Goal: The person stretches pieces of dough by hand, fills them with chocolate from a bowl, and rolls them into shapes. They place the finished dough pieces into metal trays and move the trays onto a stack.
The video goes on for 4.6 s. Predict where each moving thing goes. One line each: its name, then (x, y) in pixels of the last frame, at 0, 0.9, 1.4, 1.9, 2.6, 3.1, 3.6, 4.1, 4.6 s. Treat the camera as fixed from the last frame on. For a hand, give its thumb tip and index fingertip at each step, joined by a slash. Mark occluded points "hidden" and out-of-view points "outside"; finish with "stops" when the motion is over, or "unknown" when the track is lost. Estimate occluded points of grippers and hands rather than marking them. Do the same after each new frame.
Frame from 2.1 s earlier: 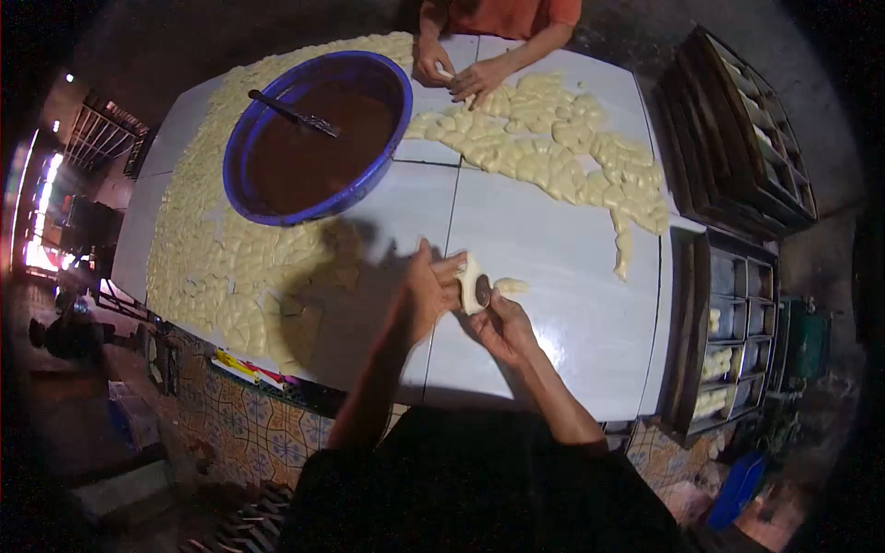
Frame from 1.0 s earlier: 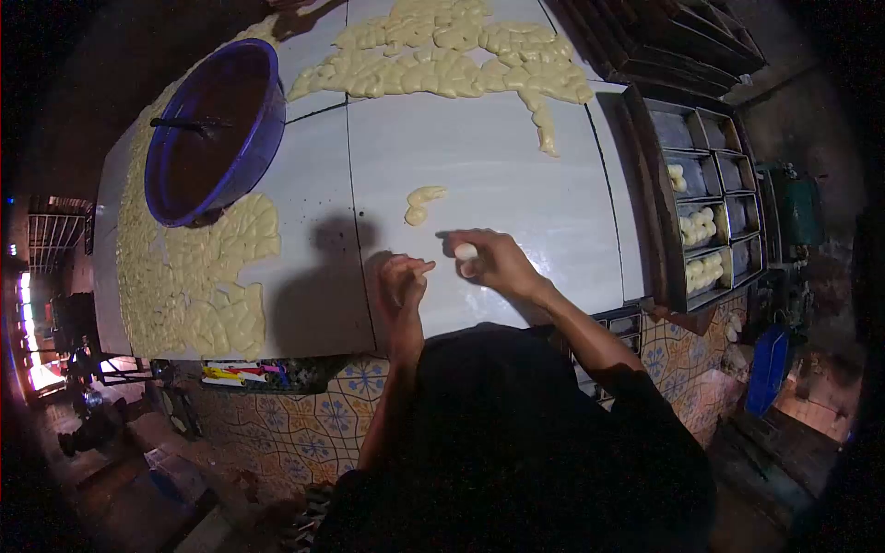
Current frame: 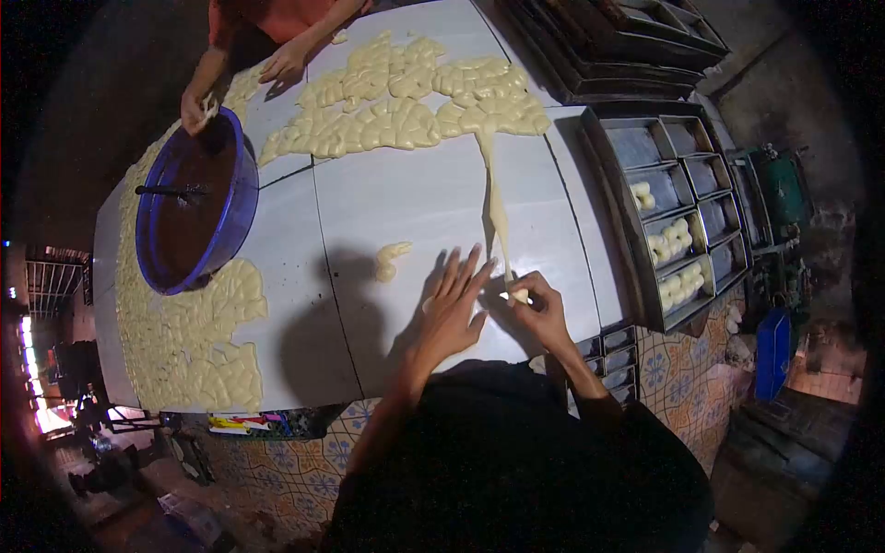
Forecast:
pale dough piece: (519, 294) (461, 310) (424, 320) (379, 296) (282, 227) (399, 301) (454, 357) (465, 300) (465, 300)
pale dough piece: (498, 214) (498, 214) (498, 214) (498, 214) (498, 214) (498, 214) (498, 214) (465, 259) (430, 306)
left hand: (482, 309)/(491, 263) (445, 275)/(455, 259) (404, 331)/(404, 311) (284, 340)/(348, 300) (217, 220)/(270, 214) (378, 319)/(377, 300) (437, 369)/(411, 325) (368, 356)/(360, 340) (418, 323)/(413, 301)
right hand: (508, 302)/(511, 292) (484, 215)/(493, 196) (424, 330)/(415, 316) (355, 326)/(339, 283) (348, 253)/(342, 240) (394, 309)/(387, 298) (445, 354)/(431, 327) (526, 286)/(524, 250) (422, 312)/(420, 292)

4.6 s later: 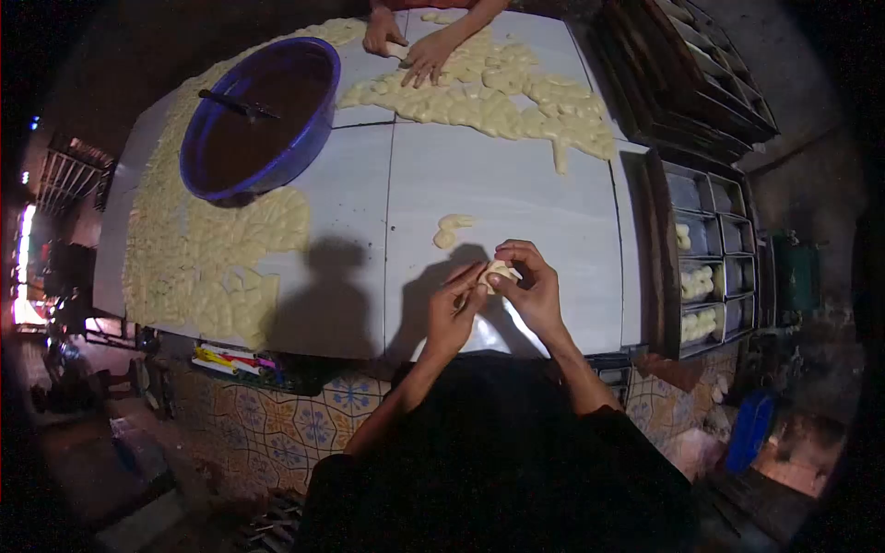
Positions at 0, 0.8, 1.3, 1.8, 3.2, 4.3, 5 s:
small filled dough roll: (481, 281) (481, 281) hidden hidden (509, 269) (694, 231) (694, 231)
small filled dough roll: (489, 295) (489, 295) hidden hidden (506, 277) (696, 243) (696, 243)
pale dough piece: (516, 284) (516, 284) (516, 284) hidden (520, 273) (702, 233) (702, 233)
pale dough piece: (498, 274) (451, 230) (420, 203) (476, 267) (516, 280) (704, 245) (704, 245)
small dough lump: (444, 238) (444, 238) (444, 238) (444, 238) (444, 238) (444, 238) (419, 266)
left hand: (482, 286)/(481, 265) (277, 90)/(288, 114) (355, 159)/(415, 174) (465, 270)/(465, 260) (460, 305)/(459, 272) (441, 301)/(432, 291) (414, 276)/(414, 266)
right hand: (494, 275)/(496, 255) (461, 217)/(453, 168) (437, 203)/(421, 205) (481, 250)/(475, 244) (512, 278)/(498, 270) (538, 259)/(524, 231) (419, 258)/(411, 250)

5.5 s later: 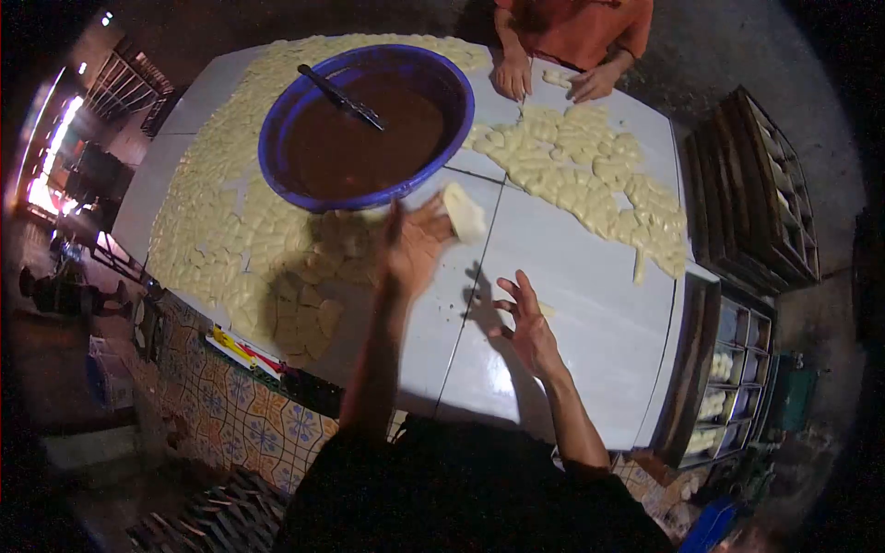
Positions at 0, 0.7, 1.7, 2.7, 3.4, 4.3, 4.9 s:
small dough lump: (463, 213) (491, 291) (522, 393) hidden (525, 356) stops
oblong dough piece: (545, 310) (545, 310) (545, 310) (516, 364) (399, 176) (537, 377) (527, 394)
left hand: (389, 206)/(447, 184) (467, 256)/(486, 261) (526, 403)/(518, 364) (517, 369)/(516, 361) (422, 126)/(405, 163) (535, 384)/(537, 373) (512, 387)/(510, 373)
right hand: (541, 319)/(516, 273) (507, 299)/(492, 289) (527, 396)/(516, 374) (537, 358)/(517, 334) (547, 301)/(540, 276) (547, 367)/(547, 358) (528, 398)/(523, 367)

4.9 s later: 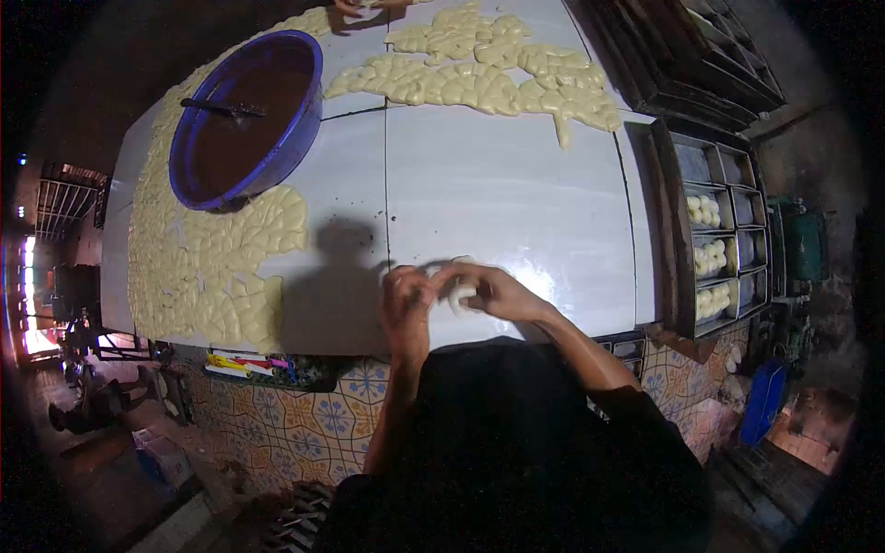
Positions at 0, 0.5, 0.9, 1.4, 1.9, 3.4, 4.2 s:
oblong dough piece: (460, 294) (464, 263) stops
pale dough piece: (563, 131) (564, 132) (543, 196) (469, 278) (455, 275) (464, 272) (488, 261)
left hand: (431, 290)/(422, 275) (459, 243)/(452, 214) (448, 248)/(451, 240) (428, 255)/(460, 220) (418, 274)/(435, 267) (456, 272)/(459, 269) (434, 283)/(431, 278)
right hand: (464, 299)/(443, 267) (559, 135)/(570, 127) (539, 193)/(540, 181) (469, 279)/(466, 257) (425, 297)/(407, 273) (469, 273)/(461, 257) (529, 238)/(524, 206)

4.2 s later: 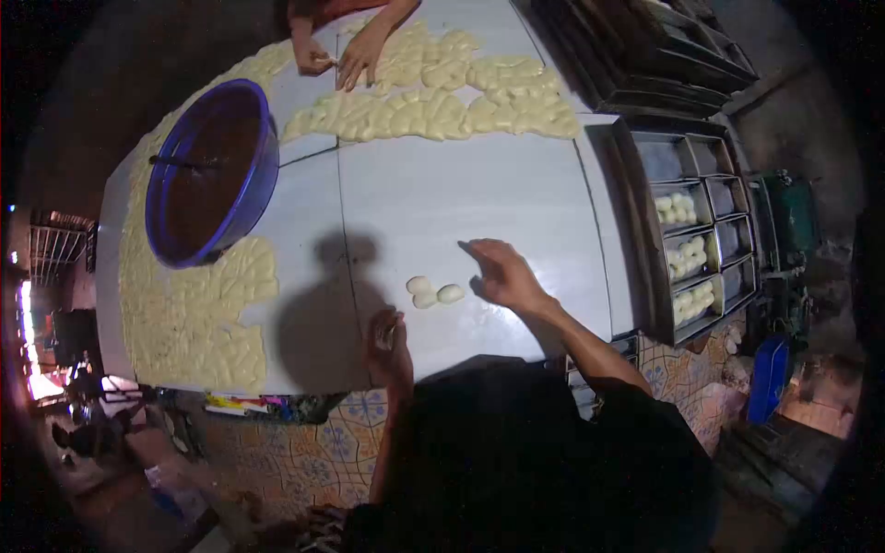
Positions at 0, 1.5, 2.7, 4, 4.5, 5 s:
pale dough piece: hidden (563, 367) (392, 318) (381, 273) (425, 331) (438, 281)
left hand: (397, 322)/(393, 317) (549, 326)/(566, 315) (388, 330)/(387, 325) (369, 288)/(366, 266) (412, 323)/(420, 326) (421, 314)/(399, 286)
right hand: (486, 268)/(476, 237) (576, 355)/(577, 353) (370, 331)/(357, 316) (392, 286)/(385, 272) (424, 333)/(418, 326) (435, 299)/(424, 275)

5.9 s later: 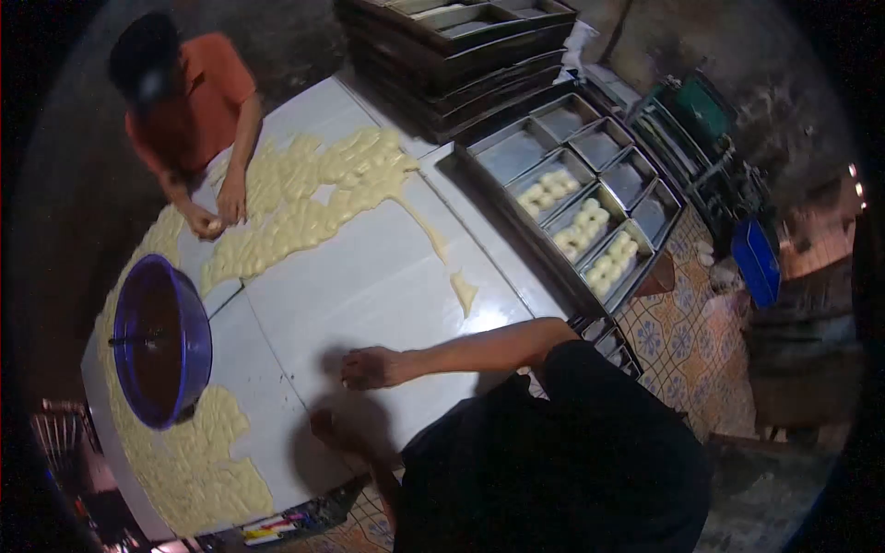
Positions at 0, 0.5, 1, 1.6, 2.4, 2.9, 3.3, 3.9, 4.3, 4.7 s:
small dough lump: (407, 276) (502, 149) (487, 159) stops
oblong dough piece: (418, 287) (505, 158) (495, 168) stops
pale dough piece: (422, 272) (503, 153) stops
pale dough piece: (429, 280) (508, 158) stops
tapered dough piece: (463, 292) (463, 292) (414, 330) (341, 386) (188, 364) (283, 390) (343, 406) (400, 328) stops
left hand: (335, 411)/(310, 407) (462, 309)/(450, 296) (414, 363)/(409, 354) (339, 402)/(332, 394) (159, 331)/(184, 351) (259, 398)/(265, 382) (336, 408)/(335, 402) (374, 377)/(344, 362) (360, 373)/(358, 366) (362, 377)/(365, 372)
right hand: (358, 389)/(341, 376) (508, 169)/(482, 140) (471, 315)/(445, 289) (329, 396)/(322, 386) (270, 396)/(266, 355) (287, 399)/(280, 388) (335, 415)/(324, 406) (409, 334)/(384, 321) (413, 210)/(407, 198) (432, 208)/(423, 200)

